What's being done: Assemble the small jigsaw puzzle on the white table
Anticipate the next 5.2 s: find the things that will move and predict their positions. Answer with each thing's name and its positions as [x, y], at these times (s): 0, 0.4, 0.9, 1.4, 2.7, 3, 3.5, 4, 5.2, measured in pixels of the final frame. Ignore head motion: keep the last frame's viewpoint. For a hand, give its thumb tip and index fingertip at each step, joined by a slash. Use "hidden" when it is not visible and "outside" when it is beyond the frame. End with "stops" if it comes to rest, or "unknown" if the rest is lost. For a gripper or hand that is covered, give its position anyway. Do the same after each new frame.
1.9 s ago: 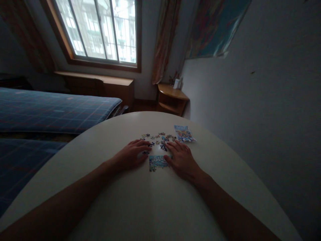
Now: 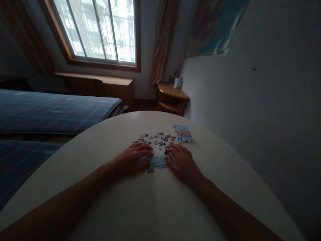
left hand: [148, 164]/[153, 156] [148, 162]/[153, 156] [148, 164]/[154, 158] [149, 163]/[153, 157] [145, 154]/[149, 144] [144, 152]/[148, 143] [148, 155]/[153, 143] [150, 154]/[154, 141] [147, 150]/[150, 146]
right hand: [167, 157]/[166, 151] [168, 155]/[168, 148] [164, 162]/[160, 149] [163, 165]/[159, 154] [162, 167]/[158, 153] [161, 166]/[158, 153] [161, 166]/[157, 152] [161, 166]/[157, 152] [164, 167]/[159, 155]

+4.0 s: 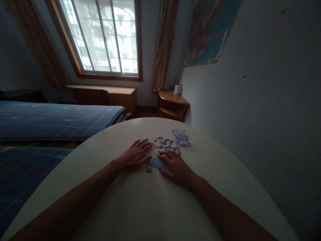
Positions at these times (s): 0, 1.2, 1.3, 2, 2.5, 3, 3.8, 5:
small multicolored jigsaw piece: hidden hidden [148, 154] [150, 154] [158, 159] [159, 161] [159, 160] [163, 163]
left hand: [150, 157]/[154, 145] [147, 153]/[150, 149] [146, 155]/[149, 149] [147, 154]/[149, 154] [156, 158]/[156, 159] [159, 160]/[157, 165] [157, 162]/[155, 168] [155, 168]/[161, 167]
right hand: [160, 168]/[157, 156] [163, 169]/[158, 158] [163, 169]/[158, 158] [163, 169]/[159, 159] [161, 163]/[161, 160] [162, 160]/[161, 161] [162, 161]/[160, 160] [166, 162]/[165, 162]

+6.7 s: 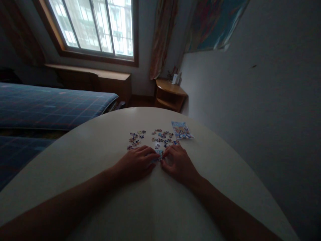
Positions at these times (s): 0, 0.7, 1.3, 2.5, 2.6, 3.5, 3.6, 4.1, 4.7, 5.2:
left hand: [153, 163]/[160, 158] [154, 166]/[161, 160] [155, 167]/[163, 161] [151, 157]/[155, 145] [150, 154]/[152, 144] unknown
right hand: [163, 160]/[164, 157] [165, 157]/[163, 156] [169, 154]/[165, 149] [161, 159]/[160, 149] stops

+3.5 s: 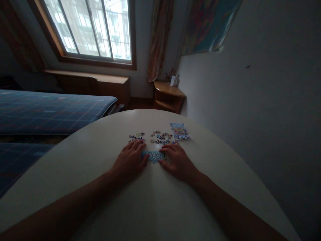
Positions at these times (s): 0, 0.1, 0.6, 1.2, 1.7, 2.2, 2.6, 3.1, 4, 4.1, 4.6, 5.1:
yellow-green jigsaw piece: hidden hidden hidden hidden hidden hidden hidden hidden [135, 144] [135, 144] [141, 144] [152, 160]
right hand: [161, 161]/[159, 152] [161, 161]/[159, 152] [161, 161]/[159, 152] [161, 161]/[159, 152] [161, 161]/[159, 151] [161, 161]/[159, 152] [161, 160]/[159, 152] [161, 160]/[160, 151] [161, 160]/[159, 152] [161, 161]/[159, 151] [161, 161]/[159, 151] [159, 162]/[157, 159]

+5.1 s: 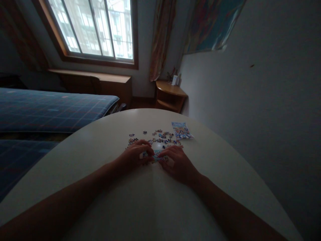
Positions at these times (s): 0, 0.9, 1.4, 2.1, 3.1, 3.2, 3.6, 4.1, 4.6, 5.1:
yellow-green jigsaw piece: [153, 158] [155, 163] [156, 160] [155, 165] stops
left hand: [153, 157]/[153, 157] [154, 159]/[153, 159] [150, 149]/[153, 148] [154, 157]/[159, 158] [153, 163]/[158, 159] [154, 166]/[158, 159] [152, 164]/[158, 158] [148, 151]/[152, 144] [152, 155]/[156, 143] [146, 147]/[147, 145]
right hand: [161, 161]/[159, 158] [159, 165]/[157, 164] [161, 160]/[160, 161] [159, 163]/[160, 168] [169, 156]/[163, 153] [171, 154]/[165, 150] [171, 151]/[169, 142] [168, 152]/[166, 144] [165, 155]/[164, 146] [165, 155]/[163, 146]

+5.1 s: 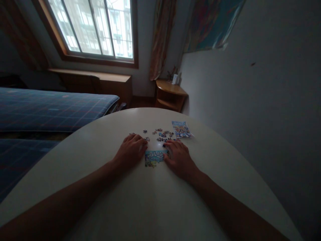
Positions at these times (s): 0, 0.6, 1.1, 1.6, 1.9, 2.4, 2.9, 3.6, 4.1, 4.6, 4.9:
small colorful jigsaw piece: hidden [143, 143] [156, 153] [160, 153] [161, 154] [161, 157] [162, 158] [161, 159] [161, 160] [160, 159] hidden
left hand: [146, 146]/[147, 144] [145, 146]/[143, 145] [155, 152]/[153, 154] [154, 159]/[160, 154] [149, 157]/[156, 155] [148, 159]/[157, 157] [148, 159]/[156, 157] [148, 158]/[156, 157] [148, 158]/[156, 157] [148, 152]/[152, 149] [144, 146]/[146, 139]
right hand: [165, 154]/[164, 145] [165, 154]/[164, 145] [159, 159]/[158, 152] [163, 153]/[162, 153] [163, 153]/[162, 154] [162, 156]/[160, 155] [163, 162]/[161, 156] [163, 162]/[161, 158] [164, 161]/[161, 159] [164, 161]/[161, 158] [164, 160]/[160, 156]

